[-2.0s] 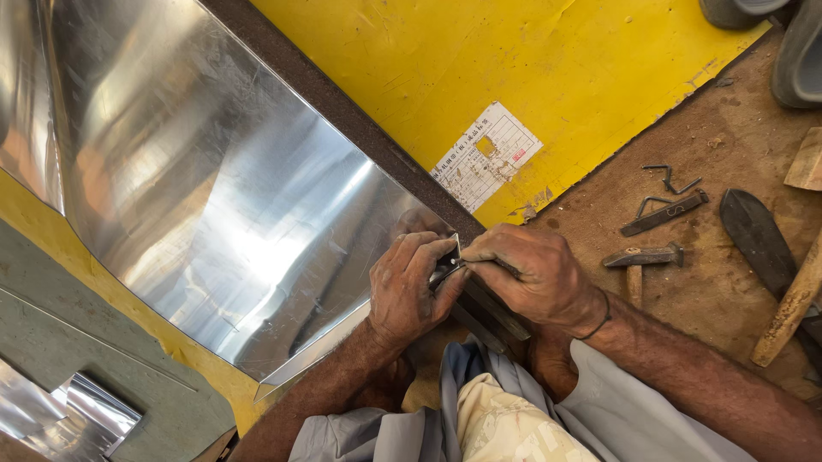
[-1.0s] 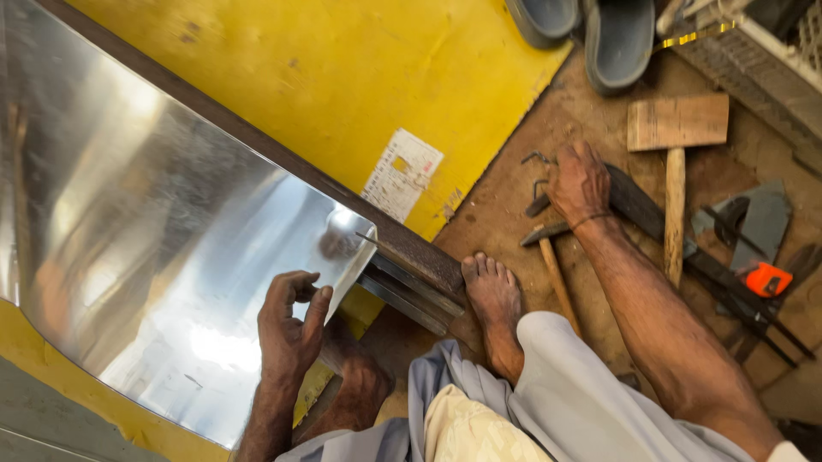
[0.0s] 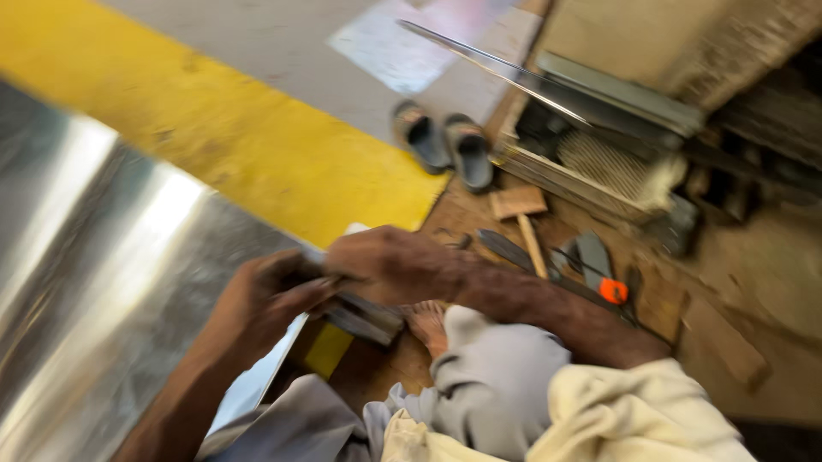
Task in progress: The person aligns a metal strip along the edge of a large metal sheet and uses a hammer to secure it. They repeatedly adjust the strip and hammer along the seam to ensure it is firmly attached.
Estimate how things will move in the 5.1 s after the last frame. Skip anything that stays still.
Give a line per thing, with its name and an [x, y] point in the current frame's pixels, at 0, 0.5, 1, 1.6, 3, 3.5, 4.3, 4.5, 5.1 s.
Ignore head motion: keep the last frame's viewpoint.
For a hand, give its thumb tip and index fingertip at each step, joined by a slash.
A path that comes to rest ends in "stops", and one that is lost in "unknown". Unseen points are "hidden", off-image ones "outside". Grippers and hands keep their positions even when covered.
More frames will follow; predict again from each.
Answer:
large shiny metal sheet: [116, 282] [199, 285] stops
tapered metal strip: [578, 113] hidden hidden hidden [553, 90] [429, 69] [320, 60] [315, 18] outside
hammer with red-tipped wooden handle: [471, 293] [471, 289] [470, 315] [520, 276] stops
wide-bladed steel chisel: hidden hidden hidden [511, 411] [403, 224] stops
thin bent metal pin: hidden hidden hidden [250, 295] [266, 267] [274, 262] [224, 242] [173, 243] [37, 335]
right hand: [337, 289]/[335, 273] [491, 281]/[497, 277] [515, 354]/[520, 343] [548, 389]/[544, 376] [564, 113]/[566, 98] [471, 88]/[469, 82] [314, 51]/[315, 43] [303, 103]/[301, 91] [326, 302]/[310, 283]

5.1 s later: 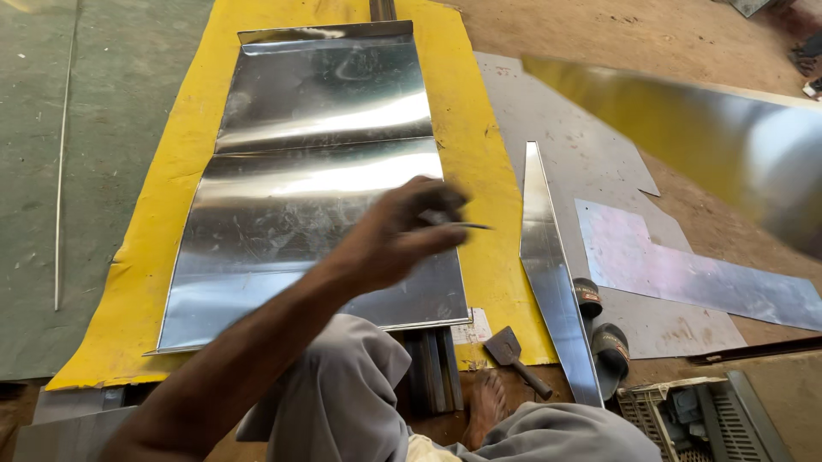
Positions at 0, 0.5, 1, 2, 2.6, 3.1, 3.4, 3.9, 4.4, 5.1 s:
tapered metal strip: [732, 148] [604, 244] [468, 165] [435, 161] [443, 146] [453, 139] [459, 134] [471, 126] [499, 86] [473, 20]
hammer with red-tipped wooden handle: outside outside outside outside outside outside outside [526, 329] [485, 195] [485, 195]
wide-bladed steel chisel: [514, 359] [514, 359] [514, 359] [514, 359] [502, 304] hidden hidden hidden [466, 154] [466, 154]
thin bent metal pin: [470, 226] hidden hidden [431, 158] [436, 128] [448, 128] [456, 128] [470, 127] [509, 102] hidden
left hand: [467, 242]/[459, 234] [599, 242]/[590, 244] [499, 174]/[490, 169] [428, 153]/[428, 153] [439, 121]/[431, 122] unknown
right hand: [512, 358]/[515, 336] [520, 317]/[519, 291] [576, 225]/[574, 206] [519, 299]/[523, 294] [500, 322]/[507, 327] [543, 342]/[545, 347] [532, 453]/outside [543, 293]/[538, 288] [563, 128]/[553, 128] [495, 42]/[497, 44]

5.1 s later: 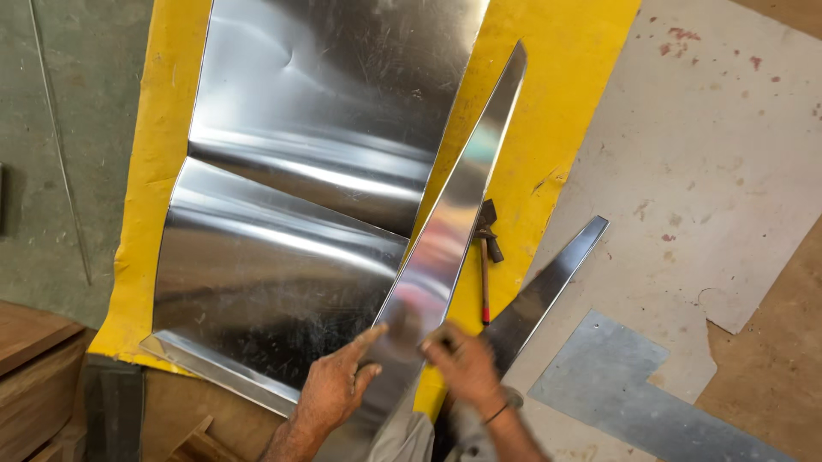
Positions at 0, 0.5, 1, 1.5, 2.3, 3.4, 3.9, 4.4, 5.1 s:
tapered metal strip: [421, 289] [417, 173] [424, 166] [413, 135] [409, 135] [409, 134] [437, 94] stops
left hand: [380, 368]/[376, 323] [357, 253]/[354, 234] [381, 214]/[371, 202] [394, 183]/[376, 153] [397, 183]/[390, 153] [396, 183]/[390, 151] [395, 187]/[391, 155] [393, 189]/[392, 158] [387, 183]/[390, 153]
right hand: [425, 344]/[427, 347] [551, 36]/[543, 43] outside outside outside outside outside stops

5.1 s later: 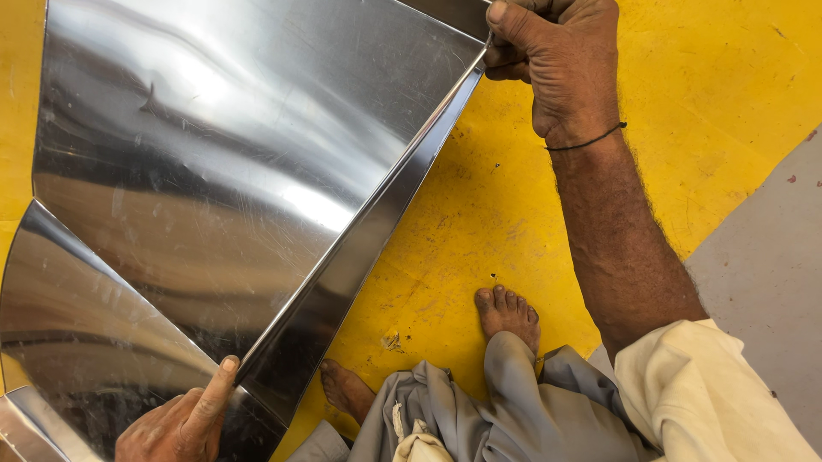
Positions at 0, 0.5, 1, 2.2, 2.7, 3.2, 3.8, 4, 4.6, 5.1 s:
large shiny metal sheet: [205, 225] [205, 225] [205, 225] [203, 243] [192, 255] [196, 245] stops
tapered metal strip: [295, 308] [303, 319] [293, 321] [306, 308] [319, 310] [324, 302] [437, 108] [438, 101] [455, 65] [397, 190]
left hand: [219, 394]/[226, 352] [238, 412]/[245, 362] [213, 436]/[210, 376] [241, 450]/[233, 383] [262, 422]/[253, 350] [280, 370]/[272, 310] [425, 131]/[436, 80] [435, 118]/[450, 58] [461, 83]/[474, 29] [459, 93]/[461, 53]
right hand: [494, 6]/[505, 25] [489, 8]/[496, 26] [496, 27]/[492, 25] unknown

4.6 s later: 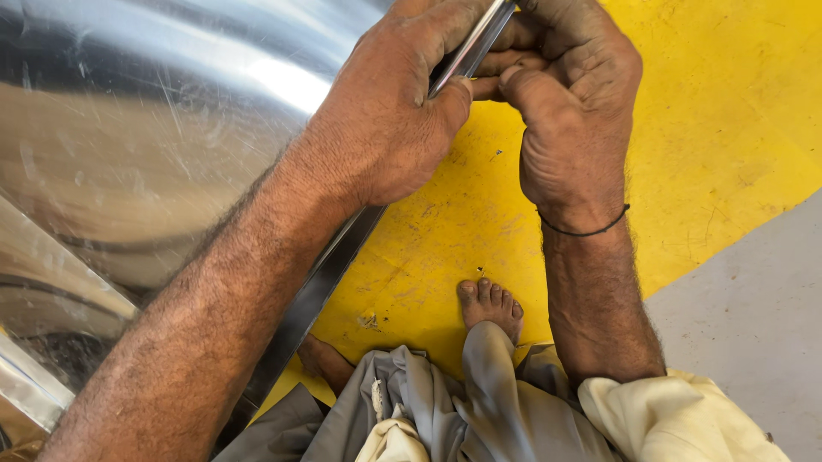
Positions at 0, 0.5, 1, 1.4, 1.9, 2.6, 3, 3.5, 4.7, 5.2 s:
tapered metal strip: [456, 62] [365, 232] [333, 273] [333, 272] [347, 261] [341, 270] [278, 365] [265, 384] outside outside
hammer with red-tipped wooden handle: hidden hidden hidden hidden hidden hidden hidden [426, 376] [426, 376] [414, 390]
wide-bladed steel chisel: hidden hidden hidden hidden hidden hidden hidden [283, 417] [406, 384] [406, 399]
left hand: [462, 88]/[490, 4] [458, 107]/[466, 43] [326, 292]/[332, 236] [316, 297]/[343, 247] [328, 288]/[352, 237] [341, 298]/[349, 261] [229, 457]/[259, 372] outside/[242, 381] outside outside
right hand: [519, 70]/outside [470, 47]/[492, 21] [447, 110]/[438, 82] [336, 276]/[373, 213] [362, 258]/[359, 231] [357, 288]/[333, 257] [353, 306]/[325, 280] [352, 345]/[321, 333] [376, 418]/[407, 414] [395, 419]/[416, 415]

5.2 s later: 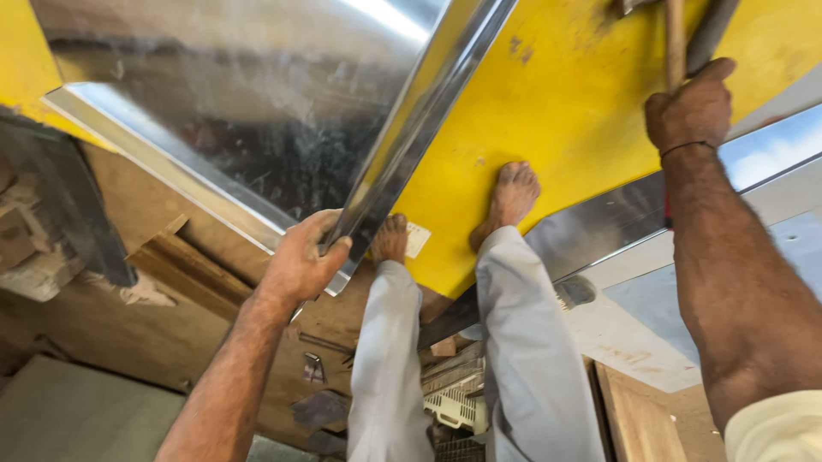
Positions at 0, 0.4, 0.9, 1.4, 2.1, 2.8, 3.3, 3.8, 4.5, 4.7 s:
tapered metal strip: [411, 115] [381, 177] [361, 227] [354, 240] [360, 211] [356, 217] [354, 242] stops
hammer with red-tipped wooden handle: [674, 71] [620, 159] hidden hidden hidden hidden hidden hidden hidden hidden
left hand: [347, 245]/[348, 216] [319, 273]/[317, 266] [340, 272]/[331, 266] [350, 267]/[336, 261] [351, 262]/[340, 249] [348, 261]/[340, 250] [353, 257]/[340, 258] [354, 248]/[348, 248] stops
right hand: [656, 103]/[711, 73] [527, 215]/[542, 200] [337, 314]/[348, 302] [334, 300]/[341, 298] [336, 305]/[345, 303] [328, 304]/[335, 304] [328, 308]/[331, 313] [329, 304]/[332, 308] stops

